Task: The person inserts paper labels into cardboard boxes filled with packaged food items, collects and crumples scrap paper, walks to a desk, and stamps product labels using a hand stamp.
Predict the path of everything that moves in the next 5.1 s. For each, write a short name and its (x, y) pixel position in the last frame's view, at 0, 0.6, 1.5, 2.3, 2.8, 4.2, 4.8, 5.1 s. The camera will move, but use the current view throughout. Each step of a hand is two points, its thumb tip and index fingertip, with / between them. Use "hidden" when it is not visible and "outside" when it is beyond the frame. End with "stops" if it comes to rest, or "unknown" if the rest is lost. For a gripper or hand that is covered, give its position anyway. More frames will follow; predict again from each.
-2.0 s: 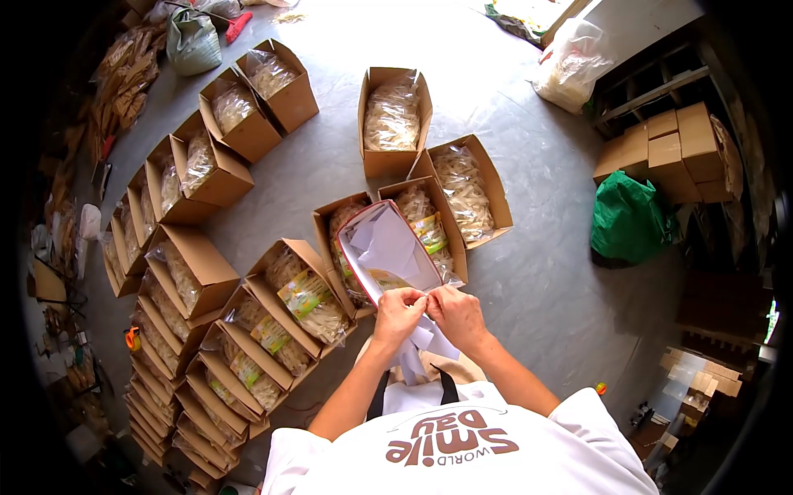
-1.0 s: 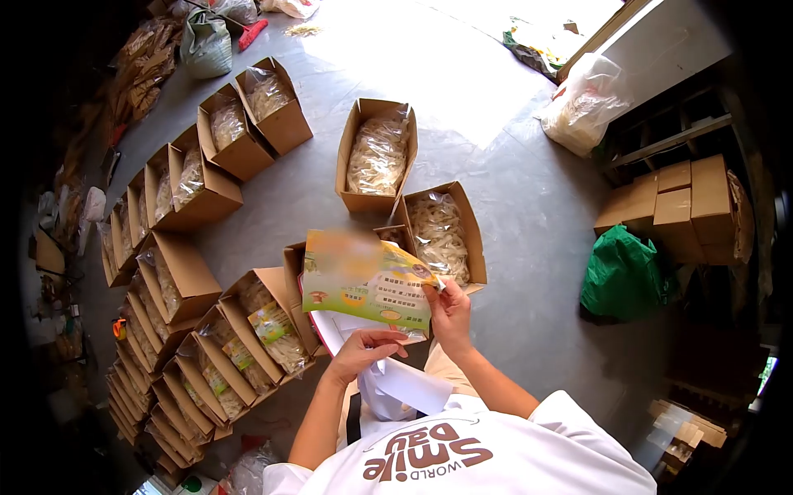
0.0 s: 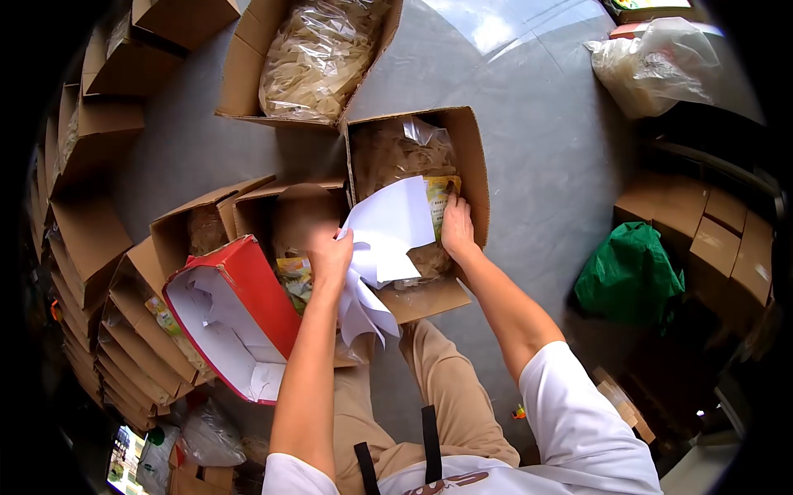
red cardboard tray with white interior: (230, 319) (230, 319) (230, 319) (246, 370) (251, 435) (282, 467) (323, 445) (332, 474)
bunch of white backing paper: (378, 254) (366, 278) (189, 404) (222, 394) (253, 433) (288, 489) outside (413, 490)
single green and yellow label: (439, 200) (423, 205) (409, 223) stops
left hand: (352, 236)/(342, 235) (336, 276)/(337, 287) (170, 431)/(174, 418) (243, 422)/(195, 411) (284, 485)/(263, 466) outside/(265, 479) (343, 491)/(327, 477) outside/(349, 493)
right hand: (449, 213)/(450, 201) (414, 214)/(437, 189) (379, 339)/(368, 310) (319, 354)/(319, 340) outside outside/(276, 462) outside/(378, 494) (460, 493)/(440, 476)

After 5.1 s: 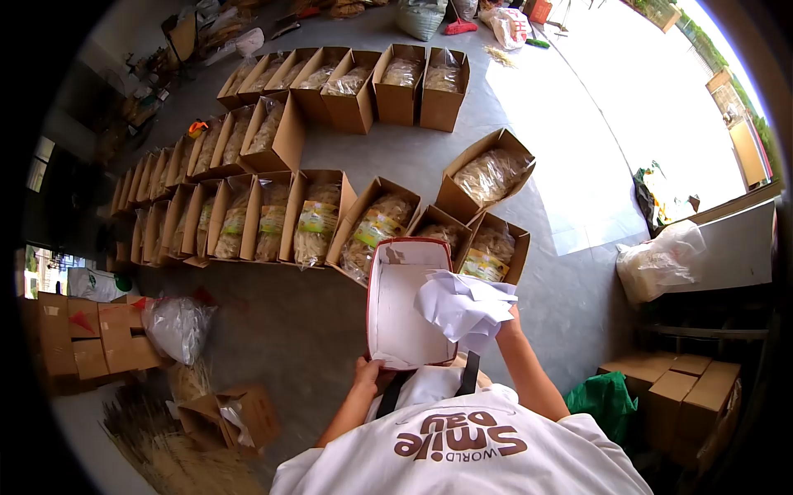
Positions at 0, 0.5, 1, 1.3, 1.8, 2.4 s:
red cardboard tray with white interior: (410, 302) (394, 309) (387, 322) (391, 323) (397, 312) (386, 315)
bunch of white backing paper: (463, 308) (479, 326) (500, 330) (500, 339) hidden hidden
left hand: (384, 361)/(377, 350) (384, 358)/(382, 357) (382, 367)/(387, 367) (382, 370)/(388, 370) (382, 352)/(393, 353) (376, 351)/(390, 353)
right hand: (496, 290)/(490, 283) (507, 304)/(500, 306) (529, 310)/(521, 310) (531, 320)/(520, 315) unknown

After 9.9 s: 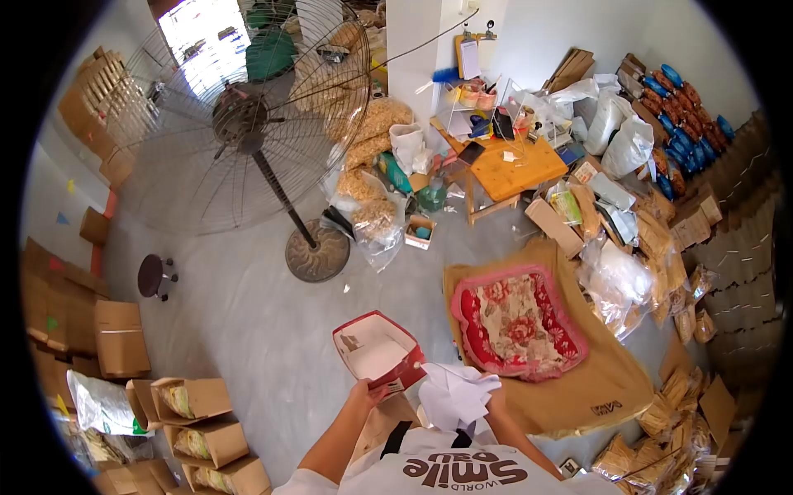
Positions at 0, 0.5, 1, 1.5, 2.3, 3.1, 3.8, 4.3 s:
red cardboard tray with white interior: (378, 351) (396, 274) (396, 264) stops
bunch of white backing paper: (456, 395) (450, 341) (382, 331) (312, 359) (183, 398) (104, 352) (88, 368) (49, 367)
left hand: (369, 380)/(377, 381) (387, 283)/(396, 293) (333, 286)/(373, 287) (284, 343)/(296, 335) (174, 392)/(179, 389) (104, 347)/(104, 351) (82, 361)/(87, 376) (138, 400)/(147, 409)
right hand: (476, 385)/(475, 386) (482, 331)/(482, 332) (397, 302)/(401, 303) (295, 346)/(294, 339) (161, 377)/(163, 372) (107, 358)/(98, 345) (91, 359)/(87, 360) (53, 372)/(50, 366)

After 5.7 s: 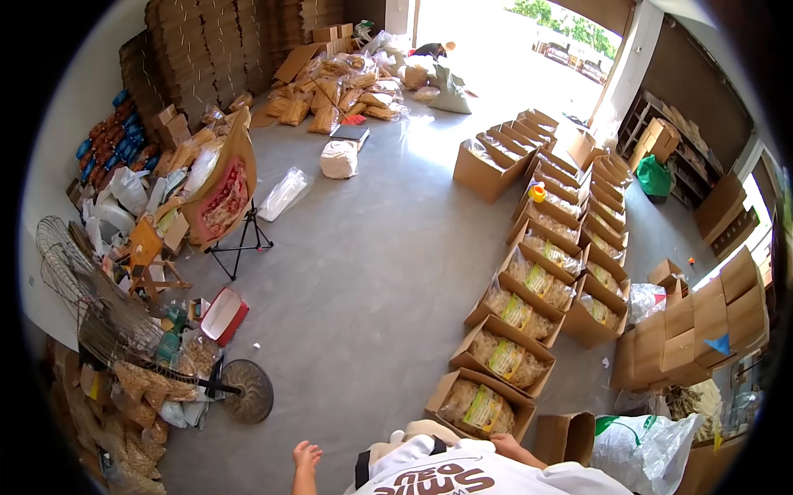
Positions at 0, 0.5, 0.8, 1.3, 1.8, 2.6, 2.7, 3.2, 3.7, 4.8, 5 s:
left hand: (313, 448)/(308, 442) (309, 448)/(309, 448) (303, 387)/(301, 385) (281, 309)/(280, 311) (278, 277)/(276, 282) (230, 285)/(232, 293) (225, 284)/(227, 292) (201, 271)/(204, 279) (169, 292)/(173, 297) (164, 263)/(168, 273) (177, 247)/(177, 262)
right hand: (490, 440)/(488, 437) (442, 353)/(442, 353) (419, 297)/(419, 297) (397, 241)/(397, 244) (331, 167)/(334, 172) (256, 158)/(260, 160) (258, 153)/(262, 155) (257, 157)/(261, 159) (206, 198)/(210, 200) (188, 215)/(187, 218) (192, 218)/(192, 220)

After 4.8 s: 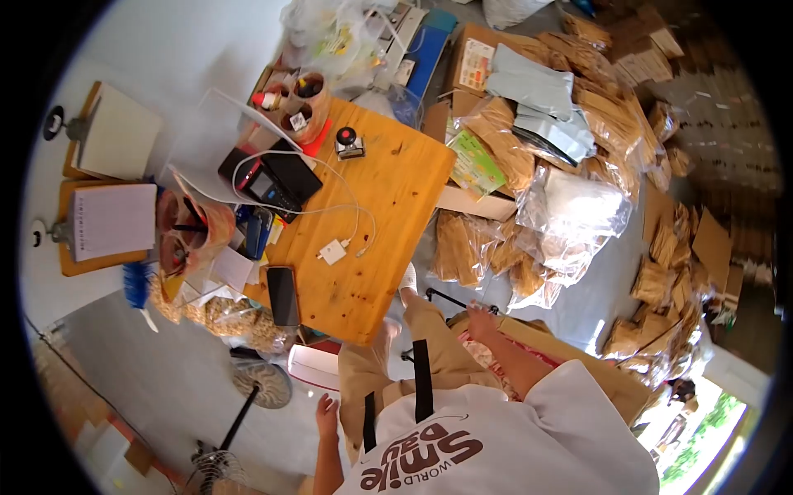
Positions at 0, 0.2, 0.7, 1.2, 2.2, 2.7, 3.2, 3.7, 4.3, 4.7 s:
stack of green and yellow labels: (475, 163) (475, 163) (475, 163) (475, 163) (471, 163) (471, 164) (492, 179) (360, 279) (360, 308) (364, 314)
left hand: (335, 402)/(325, 394) (380, 393)/(356, 382) (379, 364)/(353, 358) (369, 347)/(340, 350) (384, 343)/(352, 348) (386, 339)/(355, 342) (382, 346)/(349, 354) (367, 354)/(315, 370) (356, 336)/(340, 332) (354, 338)/(343, 333)
right hand: (471, 325)/(469, 307) (467, 327)/(466, 314) (488, 287)/(488, 280) (487, 286)/(484, 277) (482, 181)/(488, 180) (486, 180)/(493, 175) (521, 202)/(527, 189) (406, 273)/(399, 264) (387, 280)/(385, 272) (380, 268)/(383, 262)

